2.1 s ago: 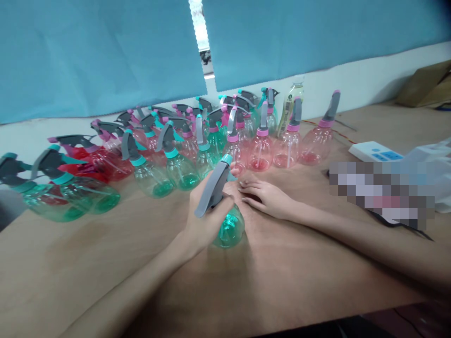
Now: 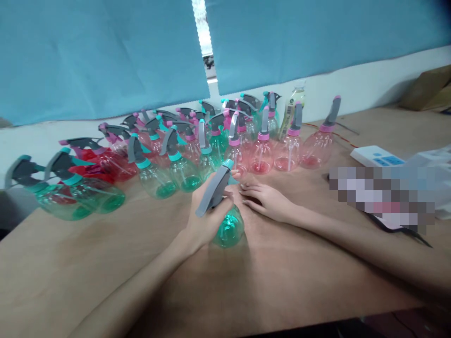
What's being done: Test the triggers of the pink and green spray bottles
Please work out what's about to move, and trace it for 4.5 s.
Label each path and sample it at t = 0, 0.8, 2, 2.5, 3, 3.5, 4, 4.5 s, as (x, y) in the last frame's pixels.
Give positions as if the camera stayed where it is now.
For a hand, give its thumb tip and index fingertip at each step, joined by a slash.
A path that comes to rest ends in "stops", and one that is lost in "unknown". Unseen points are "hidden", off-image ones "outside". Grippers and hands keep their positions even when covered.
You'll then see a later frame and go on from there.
green spray bottle with grey and teal trigger: (225, 215) (226, 215) (170, 236) (119, 207) (126, 189) (126, 185) (121, 180) (121, 180)
green spray bottle with grey and teal trigger: (152, 174) (152, 174) (152, 174) (152, 174) (152, 174) (155, 179) (154, 187) (202, 225)
left hand: (232, 197)/(232, 187) (237, 197)/(229, 176) (184, 252)/(170, 224) (132, 212)/(112, 199) (137, 194)/(113, 184) (135, 189)/(112, 181) (132, 207)/(125, 194) (208, 210)/(192, 182)
right hand: (244, 202)/(239, 196) (244, 202)/(238, 197) (238, 200)/(234, 198) (165, 197)/(166, 180) (149, 188)/(162, 166) (145, 192)/(161, 170) (146, 202)/(162, 179) (199, 246)/(201, 213)

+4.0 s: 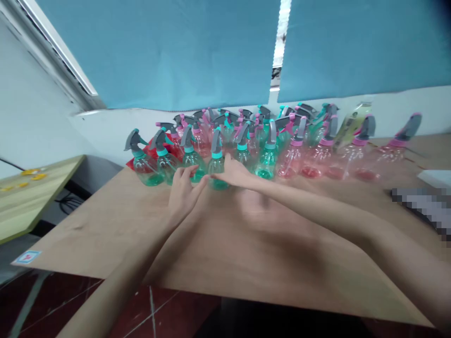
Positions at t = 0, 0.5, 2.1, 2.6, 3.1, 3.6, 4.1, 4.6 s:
green spray bottle with grey and teal trigger: (218, 166) (274, 199) (306, 187) stops
left hand: (206, 176)/(198, 166) (286, 186)/(266, 163) (307, 174)/(305, 174) (309, 174)/(305, 175) unknown
right hand: (211, 177)/(223, 161) (269, 216)/(266, 192) (298, 193)/(290, 188) stops

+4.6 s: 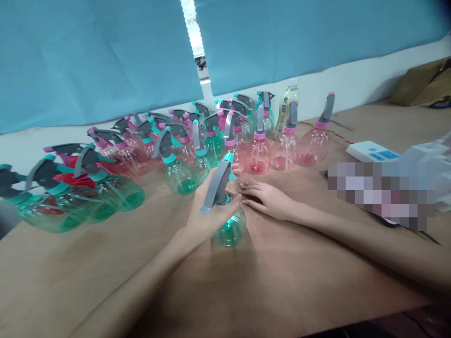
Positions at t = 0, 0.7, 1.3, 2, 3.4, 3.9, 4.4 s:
left hand: (240, 195)/(236, 169) (237, 196)/(234, 180) (233, 196)/(234, 185) (235, 196)/(236, 178) (234, 195)/(236, 176) (234, 196)/(239, 171) unknown
right hand: (244, 202)/(237, 196) (244, 201)/(238, 196) (241, 211)/(236, 190) (250, 223)/(241, 197) (255, 210)/(246, 196) stops

